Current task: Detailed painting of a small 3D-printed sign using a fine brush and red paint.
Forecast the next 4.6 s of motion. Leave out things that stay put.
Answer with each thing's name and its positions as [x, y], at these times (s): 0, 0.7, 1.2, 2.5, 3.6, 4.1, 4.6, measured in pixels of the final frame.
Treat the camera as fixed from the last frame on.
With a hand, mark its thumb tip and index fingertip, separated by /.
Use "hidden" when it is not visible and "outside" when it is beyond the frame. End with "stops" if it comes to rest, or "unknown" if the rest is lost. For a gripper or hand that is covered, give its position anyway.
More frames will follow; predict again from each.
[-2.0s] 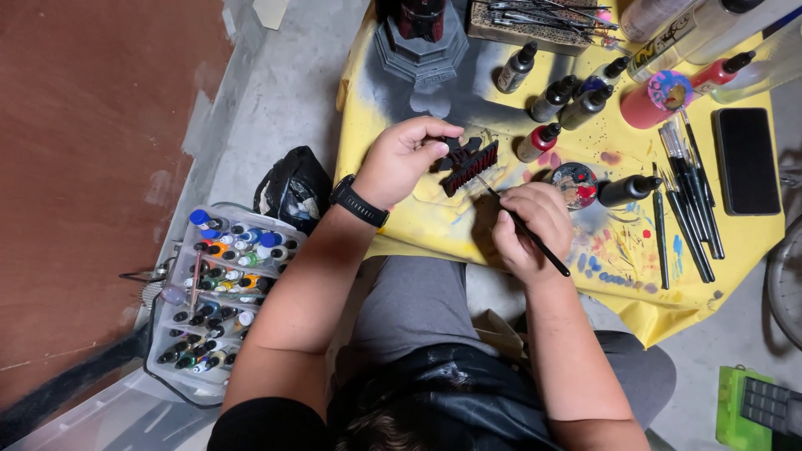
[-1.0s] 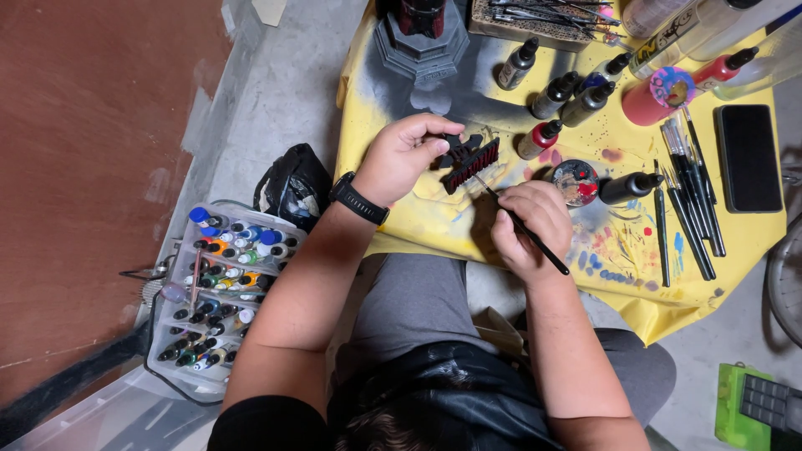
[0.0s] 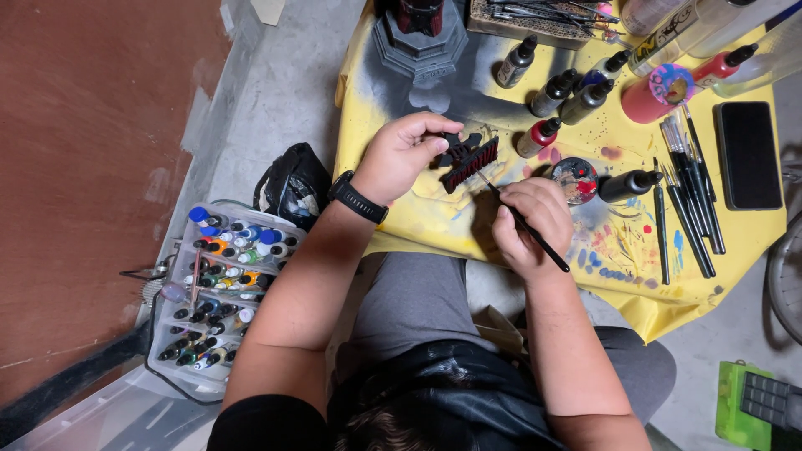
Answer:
fine black paintbrush: [524, 223] [523, 224] [524, 224] [638, 253] [514, 231] stops
right hand: [503, 202]/[502, 198] [500, 204]/[501, 199] [502, 207]/[503, 202] [613, 229]/[613, 226] [492, 214]/[492, 208] stops

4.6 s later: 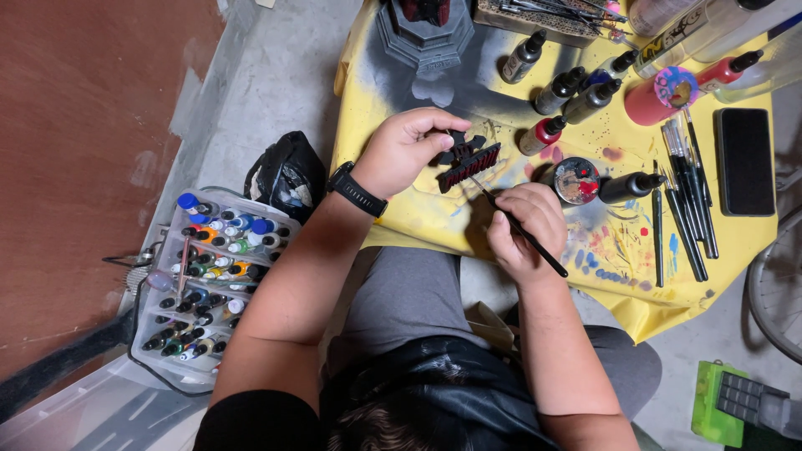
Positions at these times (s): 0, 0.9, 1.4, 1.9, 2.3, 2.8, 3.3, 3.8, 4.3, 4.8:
fine black paintbrush: [519, 228] [519, 229] [521, 229] [517, 229] [516, 229] [646, 255] [655, 245] [548, 230] [522, 224] [522, 223]
right hand: [497, 209]/[497, 201] [496, 211]/[496, 204] [499, 213]/[499, 205] [495, 210]/[494, 204] [492, 212]/[492, 206] [625, 230]/[622, 228] [638, 221]/[633, 220] [528, 214]/[528, 207] [499, 205]/[501, 201] [500, 203]/[501, 199]

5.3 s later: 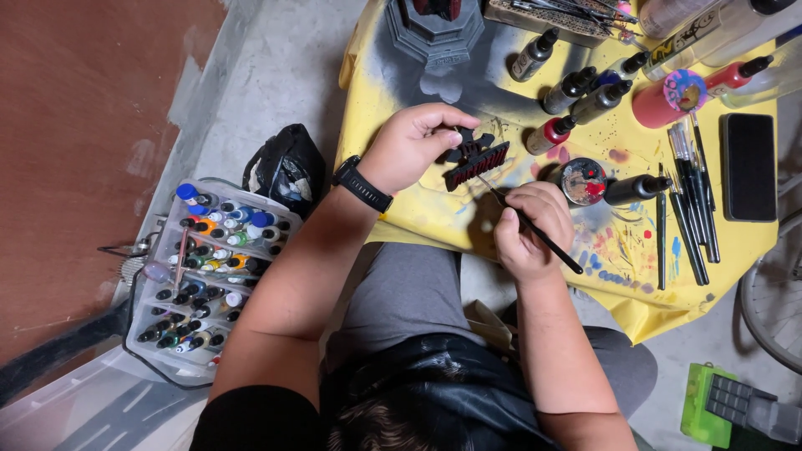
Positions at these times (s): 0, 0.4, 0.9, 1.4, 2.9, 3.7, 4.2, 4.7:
fine black paintbrush: [529, 223] [530, 224] [525, 225] [528, 226] [528, 228] [583, 254] [527, 228] [526, 225]
right hand: [508, 204]/[509, 199] [507, 205]/[508, 199] [504, 205]/[503, 202] [506, 206]/[505, 201] [508, 210]/[507, 206] [562, 233]/[562, 225] [511, 209]/[506, 206] [511, 208]/[505, 203]

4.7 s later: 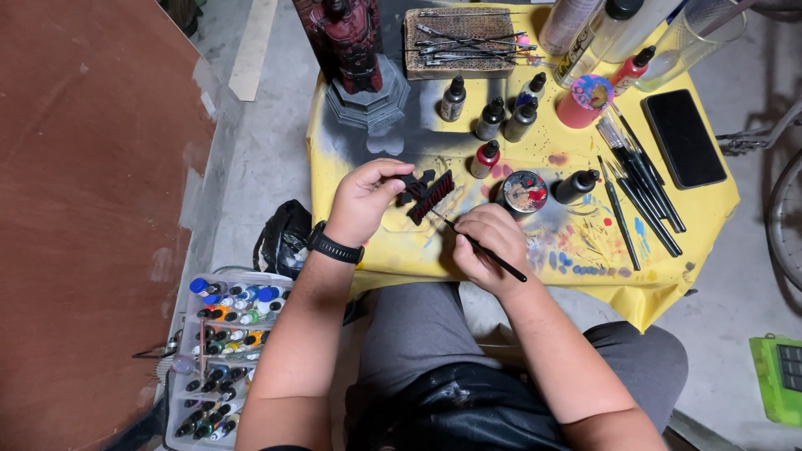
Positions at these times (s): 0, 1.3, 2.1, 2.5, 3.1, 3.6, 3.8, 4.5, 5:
fine black paintbrush: [476, 244] [477, 245] [485, 244] [485, 242] [484, 242] [483, 241] [492, 248] [597, 240] [515, 242]
right hand: [458, 233]/[454, 230] [457, 234]/[455, 231] [464, 231]/[462, 229] [465, 230]/[463, 226] [463, 229]/[459, 225] [463, 227]/[459, 223] [472, 235]/[469, 229] [578, 221]/[576, 221] [495, 229]/[495, 225]

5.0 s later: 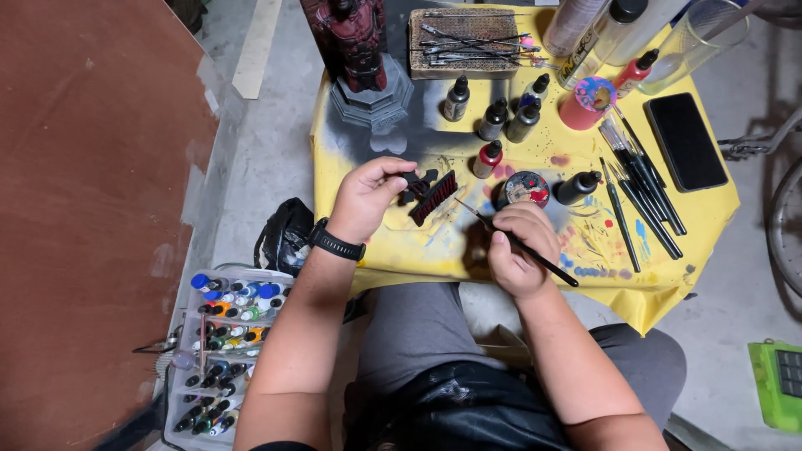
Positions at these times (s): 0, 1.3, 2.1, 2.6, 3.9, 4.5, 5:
fine black paintbrush: [516, 242] [474, 250] [474, 250] [473, 250] [497, 241] stops
right hand: [497, 228]/[496, 224] [453, 238]/[452, 234] [451, 237]/[452, 234] [450, 239]/[449, 235] [478, 227]/[480, 221] stops

